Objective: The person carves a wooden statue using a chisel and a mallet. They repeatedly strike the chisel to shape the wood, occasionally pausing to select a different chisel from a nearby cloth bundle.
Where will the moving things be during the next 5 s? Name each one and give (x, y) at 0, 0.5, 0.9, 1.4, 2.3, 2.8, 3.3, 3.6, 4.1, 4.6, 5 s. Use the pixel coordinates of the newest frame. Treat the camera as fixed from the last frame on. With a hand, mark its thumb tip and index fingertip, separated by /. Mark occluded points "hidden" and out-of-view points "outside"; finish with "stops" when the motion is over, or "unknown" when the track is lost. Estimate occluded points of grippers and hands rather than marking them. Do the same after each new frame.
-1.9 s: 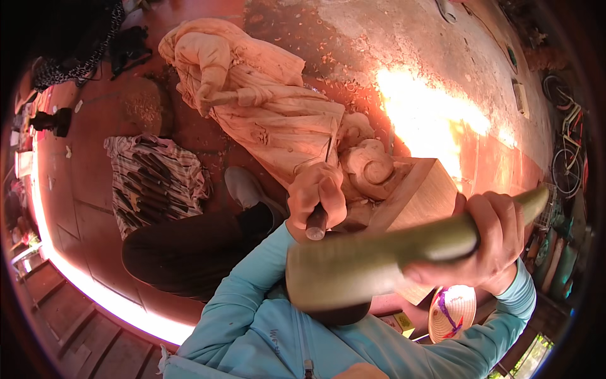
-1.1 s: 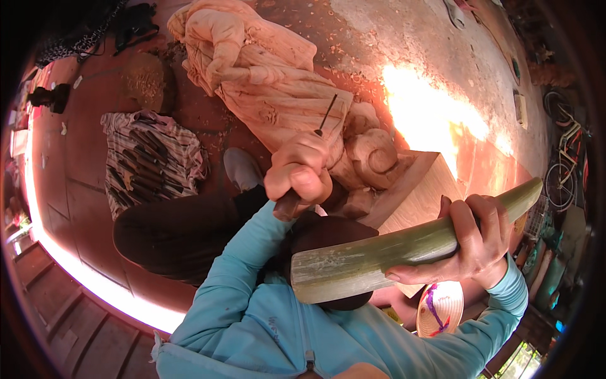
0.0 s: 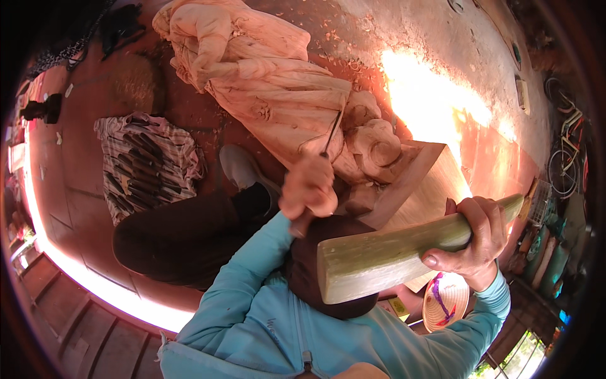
green wooden mallet: (421, 246) (459, 208) (455, 203) (454, 206) (454, 210) (457, 210) (450, 204) (458, 202) (463, 178) (464, 184) (462, 194)
thin chisel with dark handle: (317, 171) (320, 172) (322, 176) (326, 198) (277, 193) (91, 194) (121, 228) (148, 225) (145, 212) (148, 220) (148, 222)
left hand: (307, 202)/(309, 190) (330, 171)/(323, 156) (323, 173)/(326, 158) (327, 198)/(326, 183) (278, 194)/(277, 185) (99, 180)/(95, 191) (124, 225)/(114, 225) (155, 217)/(150, 218) (150, 210)/(146, 213) (154, 210)/(144, 214) (168, 211)/(164, 213)
right hand: (445, 210)/(416, 248) (446, 216)/(466, 186) (440, 205)/(450, 185) (442, 201)/(448, 184) (443, 199)/(450, 189) (448, 199)/(451, 185) (442, 192)/(444, 177) (449, 191)/(451, 180) (450, 178)/(450, 174) (449, 184)/(450, 182) (453, 192)/(454, 191)

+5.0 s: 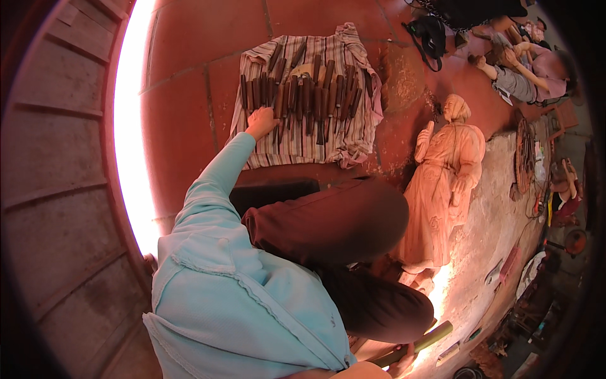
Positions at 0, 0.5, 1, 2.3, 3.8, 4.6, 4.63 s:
green wooden mallet: (414, 346) (412, 348) (411, 347) (403, 351) (409, 342) (464, 320) (466, 320)
chisel with light brown handle: (278, 107) (277, 110) (281, 99) (327, 24) (444, 256) (443, 270) (443, 269)
left hand: (277, 123)/(270, 117) (276, 132)/(269, 128) (287, 122)/(278, 119) (342, 43)/(332, 25) (439, 267)/(451, 250) (436, 278)/(454, 264) (435, 277)/(453, 263)
right hand: (412, 340)/(411, 341) (412, 340)/(411, 340) (413, 340)/(411, 338) (410, 339)/(411, 337) (408, 336)/(416, 335) (450, 326)/(479, 311) (453, 325)/(481, 311)

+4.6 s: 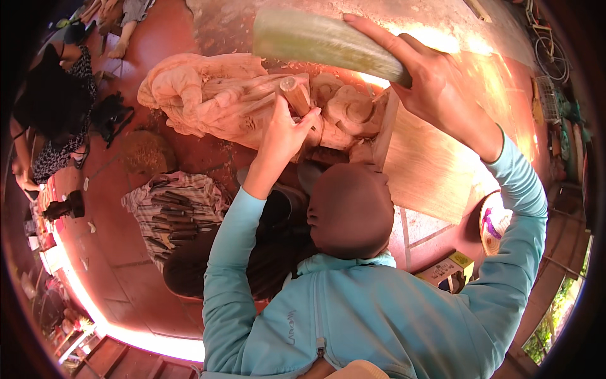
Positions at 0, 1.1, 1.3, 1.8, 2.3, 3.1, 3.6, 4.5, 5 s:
green wooden mallet: (377, 59) (383, 35) (396, 61) (390, 38) (422, 46) (399, 31) (404, 34) stops
chisel with light brown handle: (300, 103) (304, 97) (307, 100) (288, 76) (300, 73) (305, 74) (316, 77) (317, 78) (312, 76)
left hand: (316, 110)/(295, 81) (319, 109)/(304, 77) (323, 111)/(310, 78) (311, 82)/(289, 46) (320, 81)/(306, 42) (324, 82)/(315, 44) (330, 87)/(328, 49) (334, 89)/(332, 56) (328, 85)/(325, 48)
right hand: (393, 78)/(348, 35) (397, 54)/(364, 11) (402, 63)/(365, 24) (396, 55)/(370, 2) (384, 32)/outside (383, 34)/(370, 0) (391, 42)/(370, 7) (390, 49)/(371, 15) (390, 46)/(373, 10)

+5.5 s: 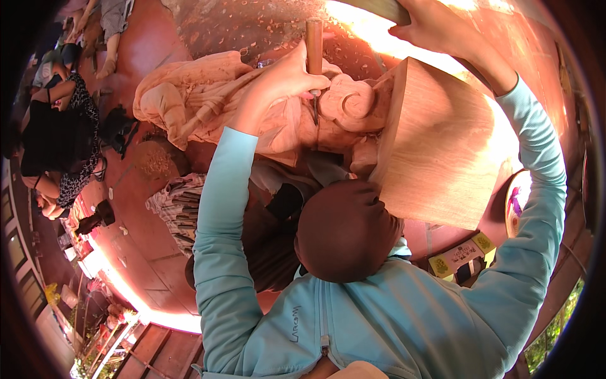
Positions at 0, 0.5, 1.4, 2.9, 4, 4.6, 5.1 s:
green wooden mallet: (398, 13) (442, 65) (466, 96) (486, 76) (466, 98) (464, 101) (472, 101)
thin chisel with dark handle: hidden hidden hidden (232, 252) (189, 260) (372, 72) (382, 45)
chisel with light brown handle: (314, 66) (178, 122) (199, 266) (229, 238) hidden hidden hidden
left hand: (332, 83)/(329, 37) (193, 125)/(192, 110) (203, 256)/(199, 254) (242, 249)/(241, 248) (185, 249)/(187, 248) (394, 80)/(389, 53) (428, 51)/(415, 41)
right hand: (381, 26)/outside (433, 81)/(428, 35) (444, 82)/(451, 82) (455, 46)/(452, 45) (450, 89)/(455, 90) (444, 96)/(445, 78) (454, 105)/(459, 90)

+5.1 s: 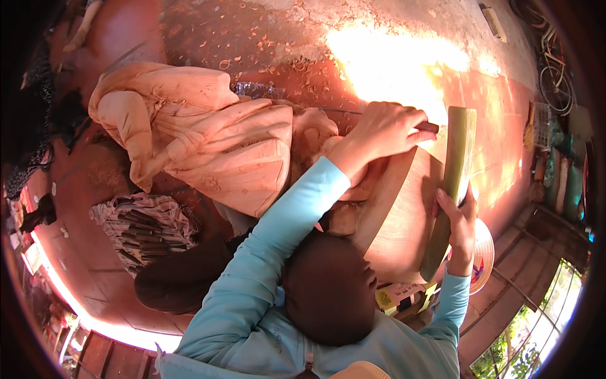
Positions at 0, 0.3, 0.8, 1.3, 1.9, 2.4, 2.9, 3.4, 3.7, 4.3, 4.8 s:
green wooden mallet: (454, 189) (457, 205) (465, 208) (456, 196) (470, 176) (469, 149) (465, 134) (464, 112) (467, 105) (466, 77) (455, 60)
thin chisel with dark handle: (393, 121) (385, 121) (383, 121) (384, 118) (380, 107) (376, 96) (372, 91) (366, 82) (363, 80) (351, 68) (338, 65)
left hand: (432, 137)/(422, 121) (429, 138)/(421, 123) (431, 138)/(423, 123) (429, 133)/(420, 116) (424, 118)/(416, 102) (421, 101)/(411, 87) (415, 88)/(405, 75) (408, 70)/(396, 58) (403, 65)/(392, 55) (380, 44)/(373, 30) (365, 39)/(359, 24)
right hand: (438, 192)/(445, 175) (444, 206)/(453, 187) (452, 204)/(467, 188) (445, 197)/(471, 164) (456, 179)/(473, 144) (460, 156)/(474, 116) (458, 143)/(469, 101) (461, 112)/(466, 69) (460, 108)/(462, 59) (451, 87)/(446, 35) (446, 74)/(442, 15)

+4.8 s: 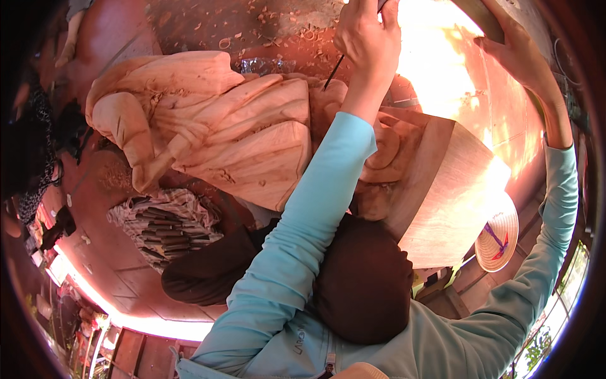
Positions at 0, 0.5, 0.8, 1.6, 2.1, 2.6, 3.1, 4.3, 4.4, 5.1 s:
green wooden mallet: (492, 28) (477, 23) (490, 43) (496, 95) (484, 97) (474, 69) (459, 49) (480, 42) (471, 33) (424, 11)
thin chisel with dark handle: (360, 30) (356, 32) (389, 67) (395, 111) (395, 99) (395, 82) (384, 68) (403, 88) (411, 89) (263, 67)
left hand: outside (381, 1)/outside (430, 41)/(426, 26) (452, 119)/(429, 121) (451, 98)/(435, 96) (443, 82)/(438, 71) (431, 61)/(430, 48) (441, 81)/(459, 51) (447, 76)/(466, 47) (275, 48)/(229, 43)
right hand: (484, 44)/outside (475, 41)/outside (468, 38)/(476, 7) (457, 61)/(463, 66) (452, 61)/(460, 58) (449, 60)/(451, 59) (440, 56)/(444, 49) (447, 48)/(452, 47) (440, 46)/(446, 44) (426, 32)/outside

